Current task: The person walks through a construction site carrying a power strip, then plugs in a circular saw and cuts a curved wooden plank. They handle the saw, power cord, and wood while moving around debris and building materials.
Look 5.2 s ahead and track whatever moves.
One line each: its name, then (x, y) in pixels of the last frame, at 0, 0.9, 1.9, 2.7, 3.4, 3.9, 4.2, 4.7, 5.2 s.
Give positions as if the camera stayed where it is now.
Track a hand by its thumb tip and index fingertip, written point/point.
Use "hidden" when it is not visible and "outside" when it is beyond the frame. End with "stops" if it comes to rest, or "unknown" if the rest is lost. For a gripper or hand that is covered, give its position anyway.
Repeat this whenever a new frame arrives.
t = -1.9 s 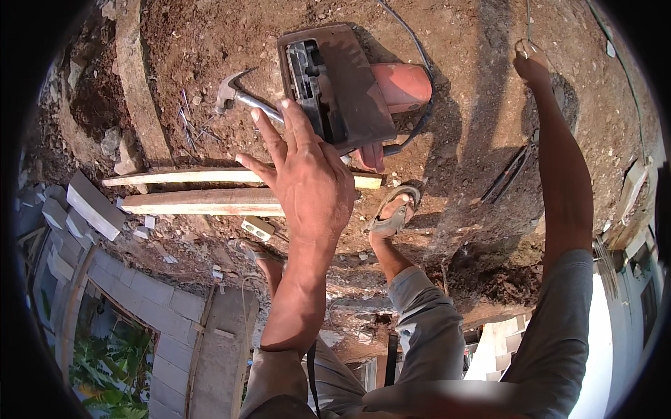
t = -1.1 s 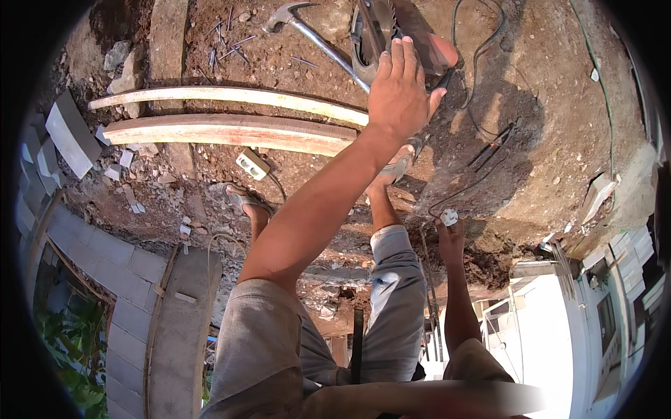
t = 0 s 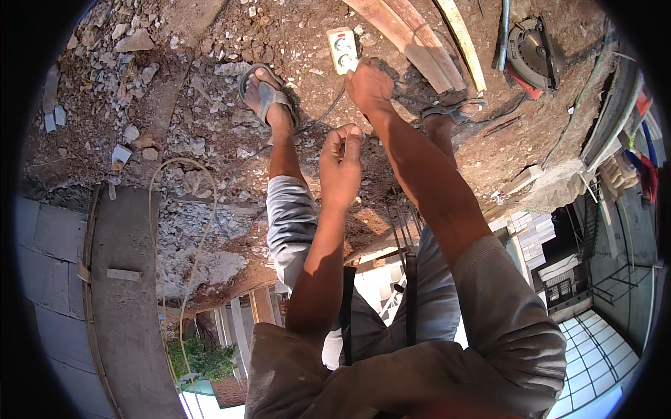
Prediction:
red circular saw: (532, 57) (532, 57) (532, 57) (532, 57) (532, 57) (531, 54) (569, 84) (504, 307) (451, 308)
thick wooden plank: (404, 29) (404, 29) (404, 29) (279, 2) (310, 12) (341, 26) (341, 28) (309, 5) (307, 3)
thin pale wooden strip: (461, 37) (461, 37) outside outside hidden hidden hidden hidden hidden
cream power strip: (342, 50) (337, 44) (392, 156) (387, 158) (387, 158) (387, 158) (387, 158) (387, 158) hidden
black power cord with white plug: (419, 100) (419, 67) (414, 112) stops
left hand: (352, 132)/(354, 134) (309, 124)/(322, 125) (382, 170)/(364, 173) (324, 33)/(317, 27) (297, 13)/(310, 17) (296, 7)/(302, 29) (288, 6)/(299, 26) outside/(302, 7) outside/(304, 1)
right hand: (350, 75)/(362, 66) (342, 67)/(345, 59) (448, 47)/(464, 30) (461, 46)/(466, 38) (470, 57)/(478, 39) (501, 59)/(503, 54) (554, 98)/(558, 82) (526, 330)/(509, 320) (457, 353)/(446, 333)

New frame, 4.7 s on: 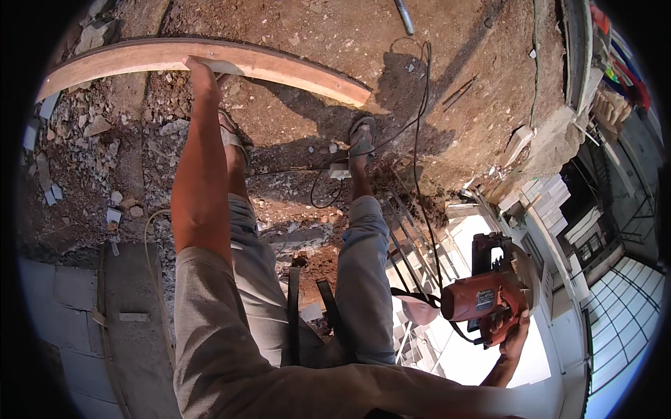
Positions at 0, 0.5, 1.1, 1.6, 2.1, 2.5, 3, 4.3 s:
red circular saw: (491, 290) (407, 304) (411, 158) (404, 136) (402, 146) (415, 139) (427, 119) (426, 131)
thick wooden plank: (210, 54) (206, 55) (221, 56) (230, 55) (238, 56) (243, 52) (243, 50) (235, 49)
left hand: (189, 57)/(207, 58) (187, 53)/(206, 52) (186, 47)/(203, 47) (182, 41)/(197, 39) (181, 39)/(194, 37) (182, 37)/(195, 37) (180, 37)/(193, 37) (167, 52)/(185, 47)
right hand: (528, 312)/(507, 304) (432, 355)/(425, 333) (434, 179)/(438, 164) (432, 141)/(428, 128) (435, 147)/(426, 137) (452, 128)/(439, 136) (427, 101)/(428, 101) (464, 125)/(453, 129)

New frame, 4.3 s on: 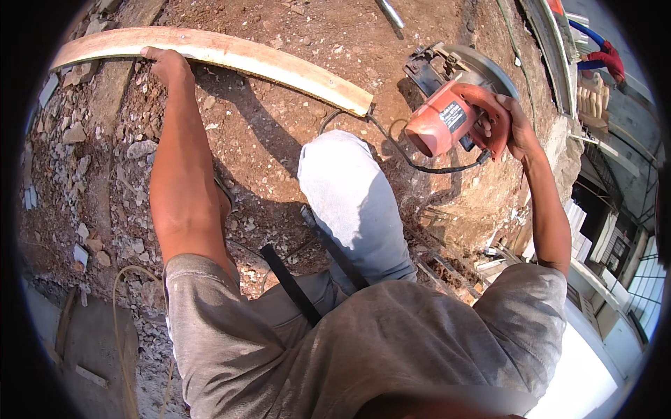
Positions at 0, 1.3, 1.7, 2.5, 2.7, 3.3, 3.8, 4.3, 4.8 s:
red circular saw: (459, 103) (481, 101) (453, 91) (464, 84) (472, 89) (457, 79) (460, 81) (462, 85) (469, 93)
thick wooden plank: (215, 48) (329, 85) (329, 85) (329, 85) (329, 85) (256, 61) (252, 68) (223, 47) (223, 47)
cream power strip: hidden hidden hidden hidden (189, 249) hidden hidden (261, 271) hidden
left hand: (148, 48)/(168, 61) (167, 45)/(163, 56) (161, 216)/(147, 206) (175, 150)/(163, 160) (183, 142)/(169, 151) (198, 128)/(185, 144) (185, 142)/(181, 152) (187, 37)/(172, 30) (389, 47)/(379, 52)
right hand: (498, 92)/(486, 106) (493, 80)/(479, 82) (446, 93)/(450, 86) (464, 71)/(470, 69) (466, 76)/(477, 72) (445, 76)/(460, 78) (453, 85)/(462, 84) (446, 94)/(457, 93) (454, 83)/(463, 89)

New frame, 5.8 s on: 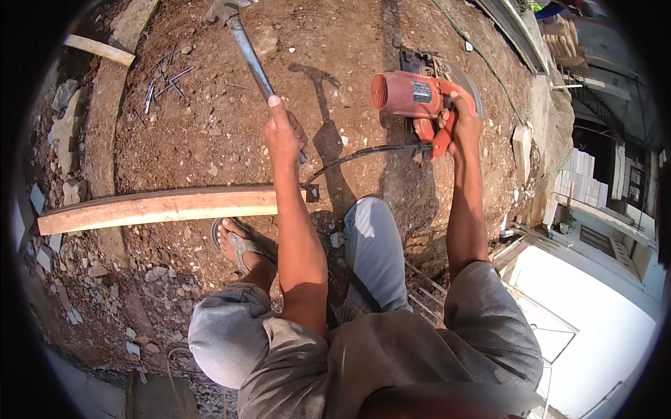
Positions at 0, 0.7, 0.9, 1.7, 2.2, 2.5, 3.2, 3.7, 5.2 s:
red circular saw: (430, 100) (412, 132) (405, 133) (384, 123) (385, 90) (373, 96) (380, 91) (378, 91) (368, 90)
steel claw hammer: (255, 68) (334, 195) (333, 185) (309, 196) (219, 182) (218, 186) (232, 184) (232, 187) (222, 175)
left hand: (270, 98)/(289, 127) (312, 232)/(333, 269) (311, 222)/(332, 258) (293, 234)/(315, 269) (208, 188)/(248, 222) (212, 186)/(239, 201) (229, 184)/(257, 198) (224, 187)/(254, 198) (230, 178)/(244, 194)
right hand: (452, 92)/(443, 96) (428, 125)/(415, 136) (417, 130)/(409, 143) (406, 106)/(386, 117) (353, 73)/(362, 85) (326, 95)/(343, 95) (341, 85)/(358, 84) (330, 83)/(350, 78) (314, 77)/(324, 70)

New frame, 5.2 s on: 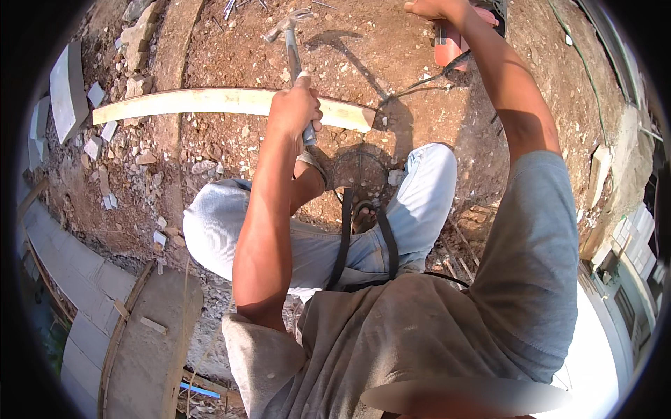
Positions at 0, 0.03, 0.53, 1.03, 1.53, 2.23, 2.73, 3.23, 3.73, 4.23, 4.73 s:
red circular saw: (463, 34) (464, 32) (470, 32) (462, 36) (456, 38) (439, 37) (444, 33) (441, 17) (429, 47) (431, 54) (434, 53)
steel claw hammer: (295, 63) (293, 60) (311, 24) stops
black power cord with white plug: (393, 96) (393, 96) (393, 96) (393, 96) (363, 132) (396, 143) (414, 102) (429, 125) (436, 104) stops
left hand: (303, 71)/(314, 90) (303, 71)/(311, 91) (345, 57)/(345, 62) (373, 143)/(359, 137) (377, 139)/(368, 136) (408, 150)/(404, 157) (435, 118)/(427, 114) (454, 121)/(452, 134) (376, 84)/(403, 86) (417, 74)/(422, 85) (425, 78)/(430, 84)
right hand: (409, 7)/(421, 5) (408, 6)/(421, 5) (419, 21)/(423, 14) (407, 16)/(422, 16) (397, 20)/(415, 22) outside/(420, 9) (414, 10)/(427, 14) (381, 27)/(392, 21) (419, 84)/(419, 78) (427, 95)/(427, 93) (429, 97)/(430, 97)

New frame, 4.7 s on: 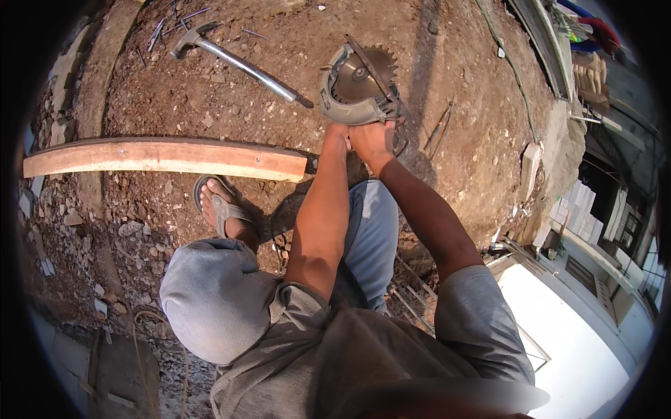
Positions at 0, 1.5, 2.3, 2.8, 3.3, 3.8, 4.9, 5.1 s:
red circular saw: (360, 84) (351, 88) (356, 88) (365, 95) (353, 84) (357, 93) (379, 102) (403, 166)
steel claw hammer: (233, 60) (233, 60) (384, 213) (394, 194) (424, 173) (435, 174) (435, 174) hidden
left hand: (349, 110)/(354, 115) (356, 103)/(363, 104) (342, 99)/(347, 100) (355, 104)/(358, 104) (339, 100)/(342, 100) (340, 116)/(358, 124) (104, 161)/(131, 163) (104, 159)/(131, 158)
right hand: (356, 133)/(356, 133) (308, 155)/(304, 135) (378, 225)/(380, 209) (388, 197)/(400, 185) (421, 179)/(428, 180) (349, 161)/(348, 141) (436, 137)/(431, 99) (463, 235)/(457, 173)

